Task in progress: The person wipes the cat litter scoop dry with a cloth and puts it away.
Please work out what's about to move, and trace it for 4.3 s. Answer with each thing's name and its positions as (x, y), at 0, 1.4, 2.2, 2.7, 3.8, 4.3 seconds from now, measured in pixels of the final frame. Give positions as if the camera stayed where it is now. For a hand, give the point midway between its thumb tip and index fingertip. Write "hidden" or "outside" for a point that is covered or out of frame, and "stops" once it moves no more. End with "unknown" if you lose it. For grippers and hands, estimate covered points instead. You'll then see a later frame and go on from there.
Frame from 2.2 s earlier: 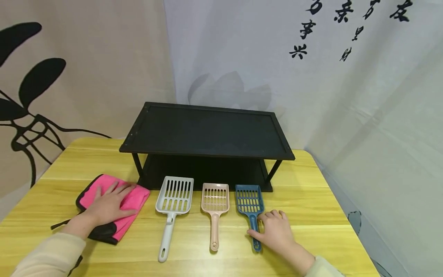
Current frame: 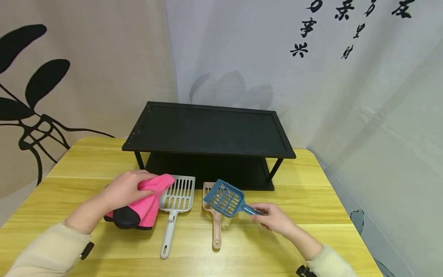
pink cloth with black trim: (140, 202) (186, 208) (180, 202) (189, 197) (164, 197) (145, 199)
blue litter scoop: (232, 202) (224, 201) (219, 201) (216, 207) (215, 211) (227, 201)
left hand: (153, 187) (202, 203) (192, 202) (199, 194) (174, 182) (155, 182)
right hand: (245, 212) (223, 208) (231, 210) (225, 213) (230, 218) (243, 211)

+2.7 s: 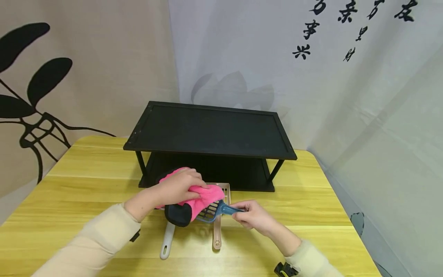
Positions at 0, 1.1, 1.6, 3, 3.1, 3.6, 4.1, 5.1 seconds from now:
pink cloth with black trim: (190, 198) (165, 197) (146, 199) (135, 201) stops
blue litter scoop: (217, 208) (216, 211) (228, 202) (257, 148) (257, 148) (264, 141) (265, 141) (263, 134)
left hand: (200, 195) (176, 182) (157, 182) (142, 183) stops
right hand: (226, 214) (231, 219) (244, 211) (269, 162) (269, 162) (272, 155) (280, 165) (270, 157)

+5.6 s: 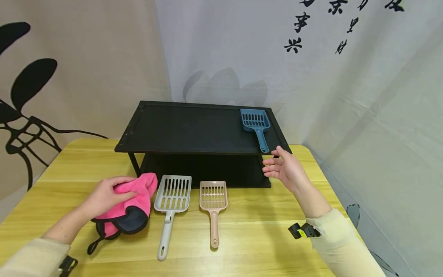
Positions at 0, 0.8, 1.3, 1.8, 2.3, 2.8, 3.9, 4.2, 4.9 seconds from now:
pink cloth with black trim: (127, 205) (123, 205) (125, 206) (126, 205) (135, 200) (165, 198) (171, 198) (178, 194) (175, 199)
pale pink litter scoop: (213, 206) (213, 207) (226, 207) (227, 209) (222, 208) (211, 207) (212, 201) (207, 210) (206, 212)
left hand: (134, 187) (131, 187) (132, 187) (133, 185) (143, 181) (174, 184) (185, 197) (191, 193) (189, 199)
right hand: (265, 153) (213, 213) (228, 214) (234, 217) (233, 215) (223, 214) (219, 209) (217, 215) (213, 214)

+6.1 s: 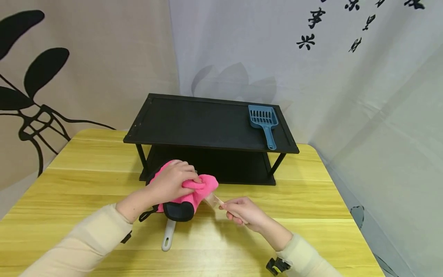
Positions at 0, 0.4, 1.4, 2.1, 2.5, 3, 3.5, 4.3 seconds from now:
pink cloth with black trim: (182, 192) (175, 188) (181, 189) (180, 197) (186, 197) (184, 196) (164, 179) (148, 174)
pale pink litter scoop: (215, 202) (217, 203) (215, 203) (214, 199) (219, 195) (228, 197) (234, 171) (233, 133)
white litter scoop: (170, 226) (170, 226) (170, 226) (170, 226) (184, 230) (179, 201) stops
left hand: (195, 188) (185, 181) (194, 183) (195, 178) (198, 178) (193, 178) (167, 159) (143, 163)
right hand: (217, 208) (223, 212) (226, 208) (228, 207) (230, 203) (240, 203) (246, 185) (239, 147)

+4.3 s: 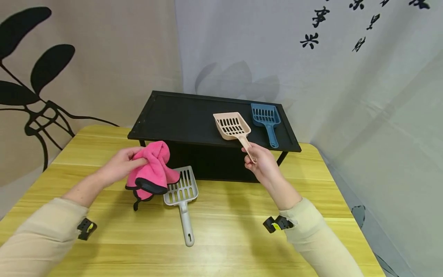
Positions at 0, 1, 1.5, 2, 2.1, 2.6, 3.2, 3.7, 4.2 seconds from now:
pink cloth with black trim: (152, 171) (140, 173) (136, 174) (134, 174) (134, 174) (129, 176) (127, 178) (127, 179) (129, 181)
pale pink litter scoop: (235, 131) (235, 129) (238, 124) (238, 120) stops
left hand: (147, 159) (136, 156) (131, 157) (127, 159) (127, 159) (121, 158) (121, 160) (123, 160) (127, 163)
right hand: (242, 145) (243, 154) (239, 147) (240, 145) (242, 144) (212, 185) (186, 217) (188, 220) (198, 205)

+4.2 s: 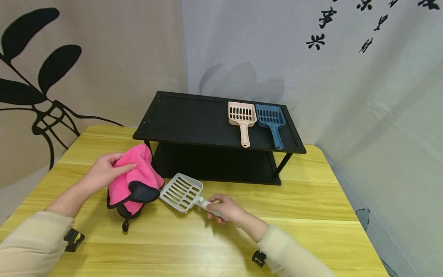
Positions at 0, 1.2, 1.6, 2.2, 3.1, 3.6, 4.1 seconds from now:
pink cloth with black trim: (134, 181) (168, 200) (160, 194) (150, 179) (167, 186) (146, 184) (154, 185)
white litter scoop: (191, 197) (197, 198) (197, 197) (199, 194) (196, 199) (200, 198) (212, 191)
left hand: (132, 163) (187, 203) (179, 198) (169, 174) (184, 182) (158, 173) (165, 174)
right hand: (202, 206) (209, 204) (213, 203) (216, 201) (209, 206) (218, 211) (223, 205)

